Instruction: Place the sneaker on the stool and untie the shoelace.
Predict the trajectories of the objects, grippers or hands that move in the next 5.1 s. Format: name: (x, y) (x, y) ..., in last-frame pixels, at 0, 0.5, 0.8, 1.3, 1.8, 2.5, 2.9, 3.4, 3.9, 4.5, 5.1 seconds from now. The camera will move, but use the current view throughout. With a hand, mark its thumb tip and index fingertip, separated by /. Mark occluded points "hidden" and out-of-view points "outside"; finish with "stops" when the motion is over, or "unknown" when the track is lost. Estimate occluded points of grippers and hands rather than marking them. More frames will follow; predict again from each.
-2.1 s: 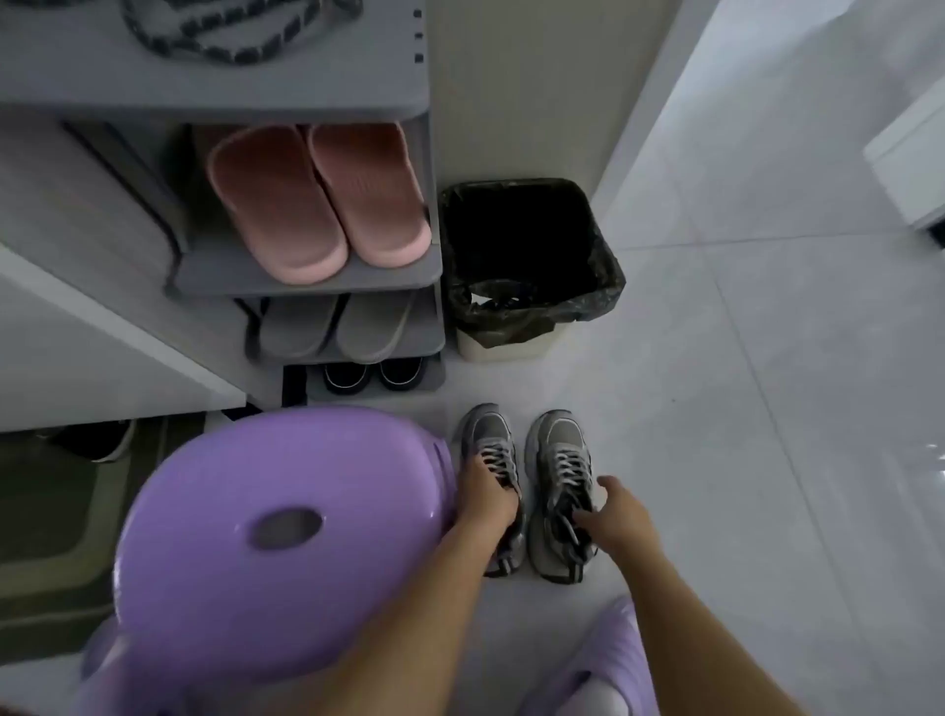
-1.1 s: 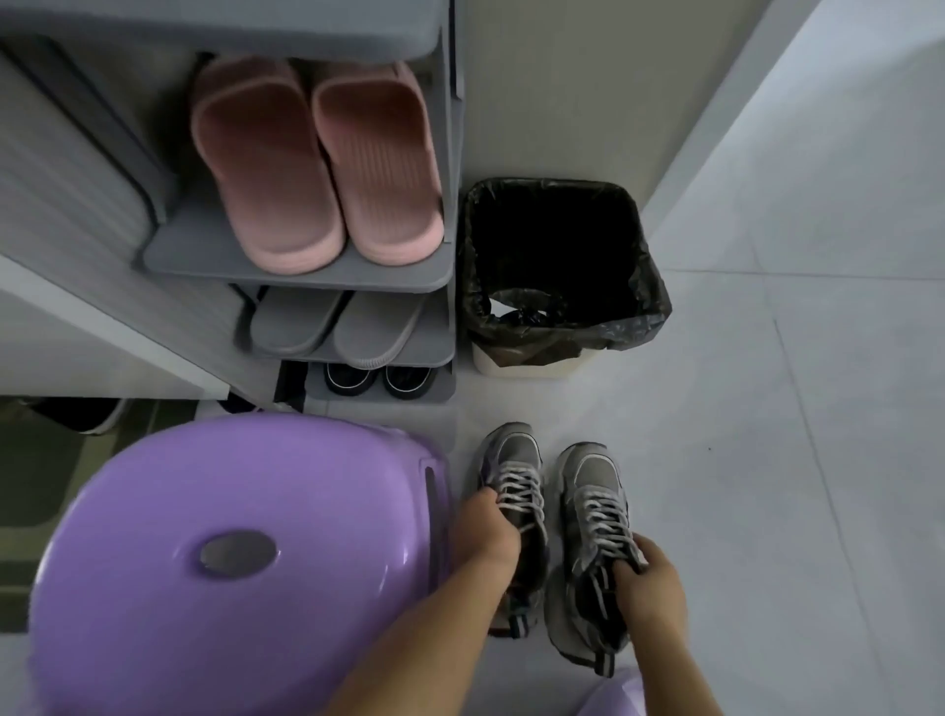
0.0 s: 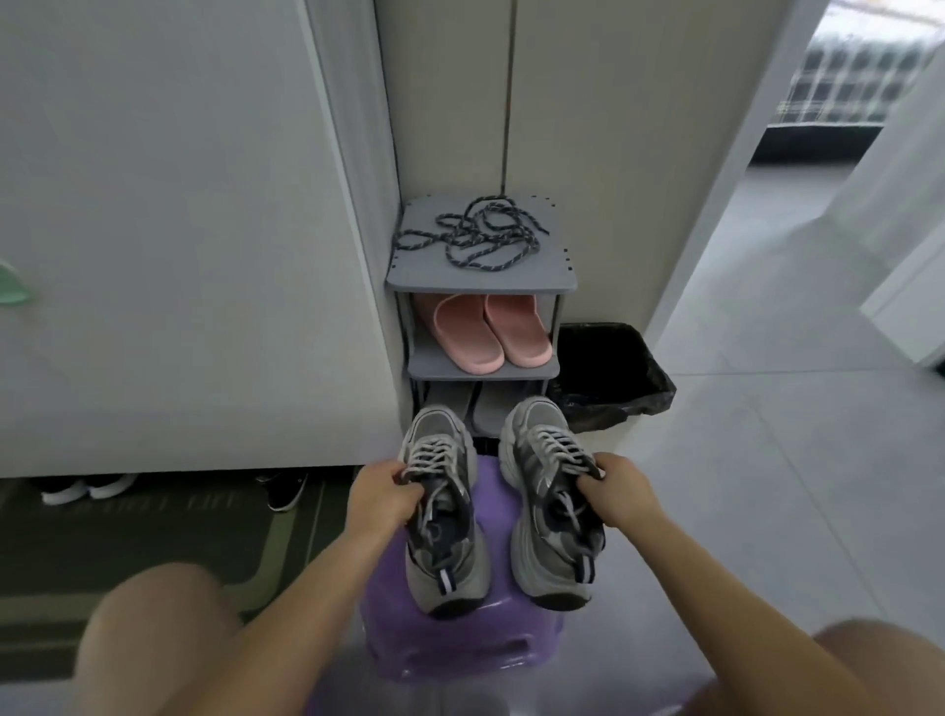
gray sneaker: (443, 509) (401, 533) (410, 538) stops
gray sneaker: (551, 502) (496, 526) stops
light gray shoelace: (561, 449) (497, 474) (491, 476) (491, 473) (495, 475) (497, 469) (495, 469) (505, 464) (502, 466) (493, 473) (492, 469)
left hand: (417, 490)/(413, 496) (382, 513)/(380, 516) (461, 477)/(441, 442) (481, 506)/(471, 474) (477, 509)/(469, 473) (480, 510)/(471, 484) (475, 507)/(468, 483) (474, 510)/(470, 493) (475, 506)/(470, 486) (475, 477)/(473, 484) (467, 466)/(465, 473)
right hand: (584, 478)/(584, 486) (510, 504)/(518, 490) (508, 480)/(513, 488) (502, 481)/(522, 493) (533, 464)/(530, 477) (510, 488)/(519, 497) (507, 470)/(514, 478) (508, 483)/(513, 491) (506, 473)/(518, 496) (513, 517)/(514, 489) (515, 513)/(519, 518)

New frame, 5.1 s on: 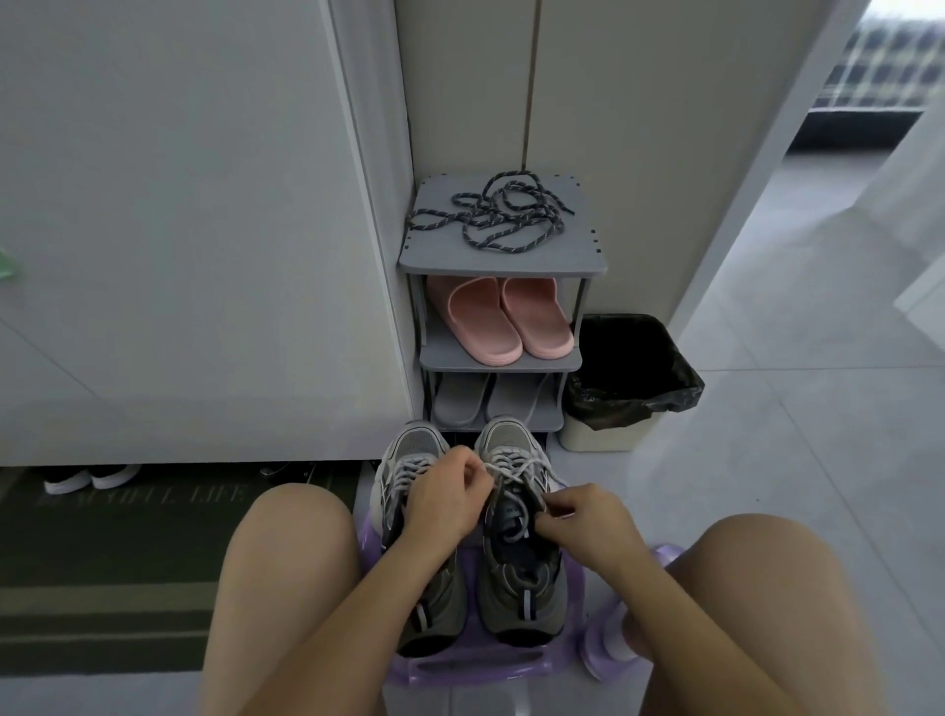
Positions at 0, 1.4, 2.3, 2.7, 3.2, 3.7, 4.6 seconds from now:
light gray shoelace: (512, 468) (503, 468) (499, 458) (502, 460) (503, 460) (492, 457) (510, 471)
left hand: (486, 464)/(483, 471) (454, 440)/(463, 450) (465, 447)/(472, 462) (479, 464)/(480, 478) (476, 468)/(479, 474) (418, 425)/(433, 429) (443, 506)/(445, 511)
right hand: (538, 516)/(541, 522) (531, 511)/(558, 528) (530, 510)/(553, 528) (529, 509)/(551, 524) (529, 510)/(559, 530) (533, 510)/(562, 530) (526, 512)/(552, 535)

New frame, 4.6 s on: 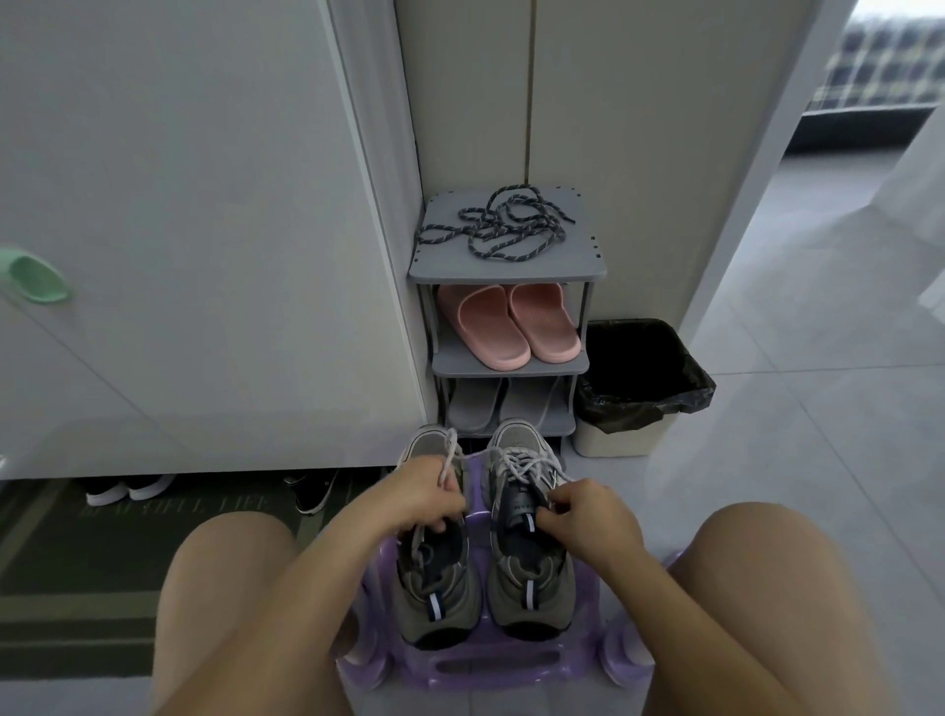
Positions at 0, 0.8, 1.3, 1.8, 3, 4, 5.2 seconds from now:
left hand: (454, 501)/(455, 505) (518, 476)/(501, 459) (519, 474)/(503, 482) (524, 484)/(504, 467) (521, 502)/(496, 486) (526, 503)/(511, 479) (508, 496)/(512, 469)
right hand: (535, 508)/(561, 529) (528, 468)/(550, 485) (535, 460)/(554, 483) (540, 467)/(553, 482) (543, 467)/(554, 483) (569, 446)/(568, 464) (559, 452)/(556, 465)

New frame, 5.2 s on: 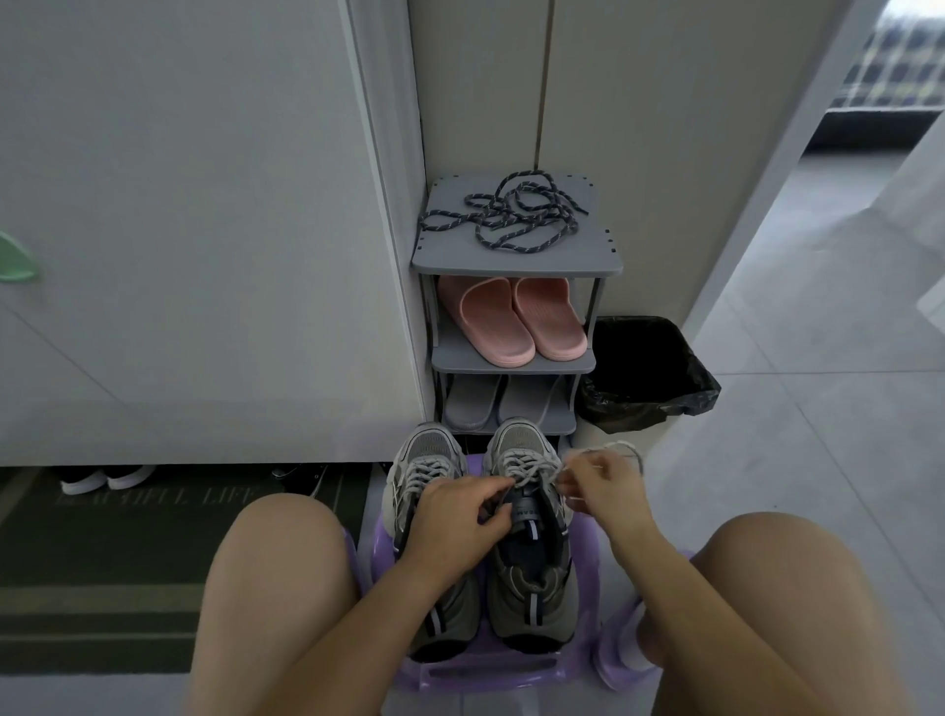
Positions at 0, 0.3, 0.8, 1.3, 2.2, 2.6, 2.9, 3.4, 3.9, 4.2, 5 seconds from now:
light gray shoelace: (537, 466) (536, 467) (528, 469) (525, 468) (534, 469) (529, 470) (530, 470) (525, 467) (524, 464) (527, 467) (519, 454)
left hand: (513, 503)/(517, 474) (514, 503)/(520, 475) (500, 474)/(502, 471) (512, 466)/(505, 466) (505, 455)/(497, 465) (498, 456)/(488, 475) (510, 469)/(497, 475) (493, 442)/(485, 460) (480, 434)/(479, 445) (505, 459)/(491, 472) (478, 428)/(475, 446)
right hand: (566, 456)/(562, 470) (573, 464)/(575, 487) (568, 485)/(588, 513) (548, 460)/(544, 455) (524, 503)/(561, 504) (527, 503)/(555, 501) (529, 506)/(554, 497) stops

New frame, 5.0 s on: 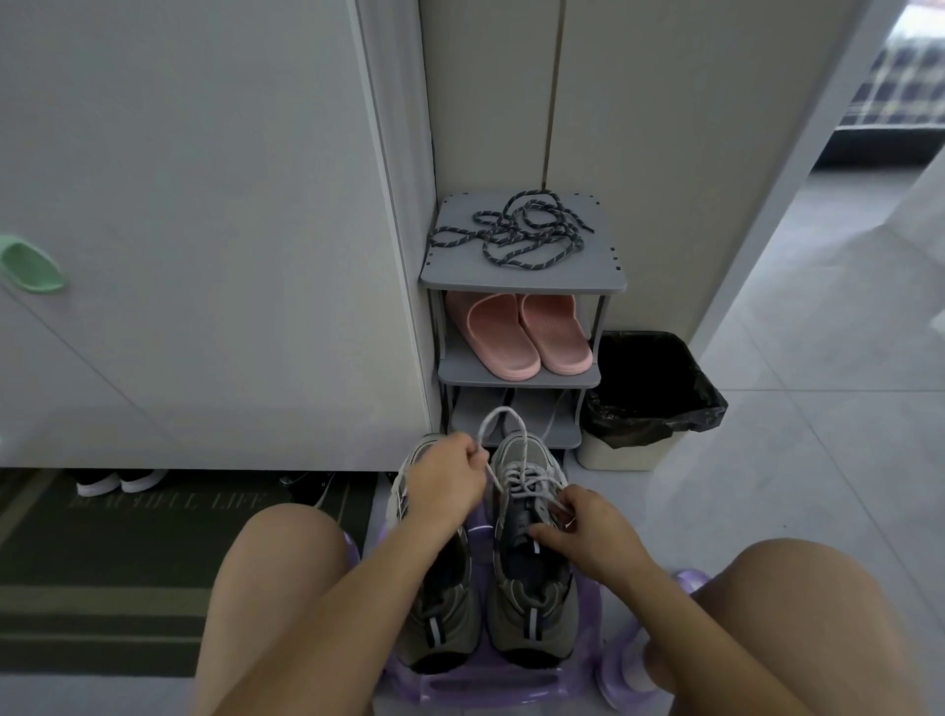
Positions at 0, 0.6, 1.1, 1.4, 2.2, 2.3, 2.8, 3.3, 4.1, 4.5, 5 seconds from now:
light gray shoelace: (521, 468) (523, 472) (516, 466) (521, 473) (531, 481) (532, 479) (528, 482) (529, 482) (539, 476) stops
left hand: (482, 441)/(479, 458) (512, 472)/(479, 482) (471, 426)/(474, 445) (492, 468)/(486, 484) (518, 478)/(509, 480) (518, 478)/(502, 493) (527, 500)/(516, 467) (517, 500)/(509, 471) stops
right hand: (527, 525)/(553, 512) (527, 526)/(553, 508) (525, 528)/(556, 514) (524, 529)/(555, 512) (548, 485)/(558, 505) (550, 474)/(559, 505) (551, 471)/(556, 480) (549, 471)/(555, 488) (549, 476)/(557, 487) (555, 474)/(561, 486) (545, 481)/(556, 501)

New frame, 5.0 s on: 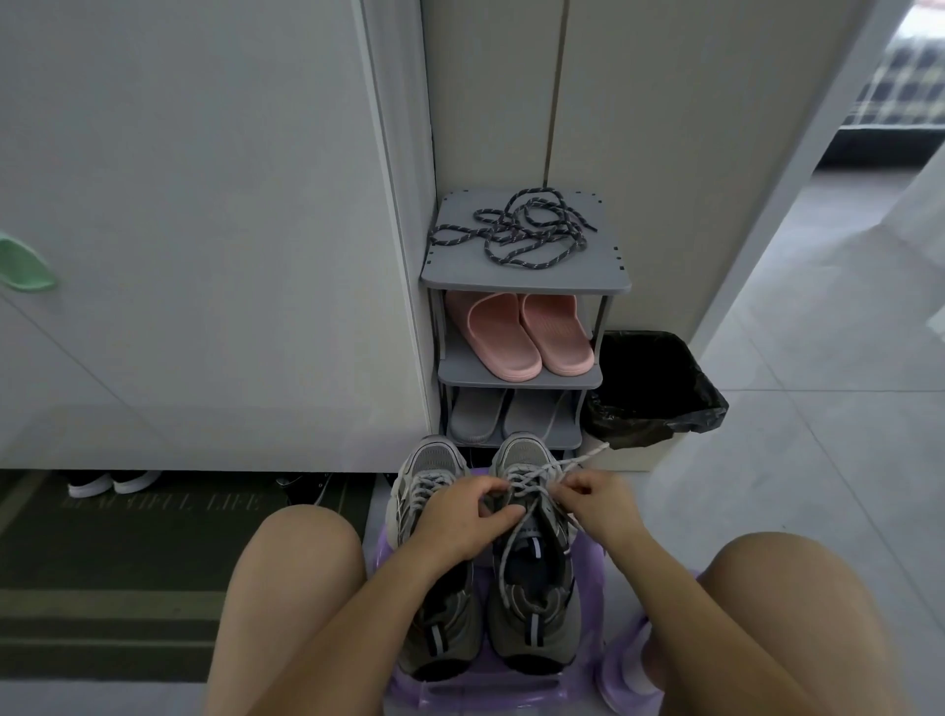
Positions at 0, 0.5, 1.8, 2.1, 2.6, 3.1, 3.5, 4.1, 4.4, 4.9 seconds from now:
light gray shoelace: (539, 480) (544, 473) (535, 482) (537, 480) (537, 481) (533, 478) (530, 473) (525, 468) (518, 459) (525, 467)
left hand: (522, 503)/(510, 476) (524, 504)/(512, 475) (511, 482)/(511, 480) (502, 463)/(499, 480) (509, 463)/(499, 478) (504, 458)/(494, 473) (512, 478)/(497, 492) (507, 472)/(496, 485) (473, 406)/(472, 427) (488, 448)/(485, 465)
right hand: (547, 484)/(559, 504) (553, 478)/(569, 501) (551, 498)/(568, 527) (542, 524)/(550, 512) (546, 523)/(559, 528) stops

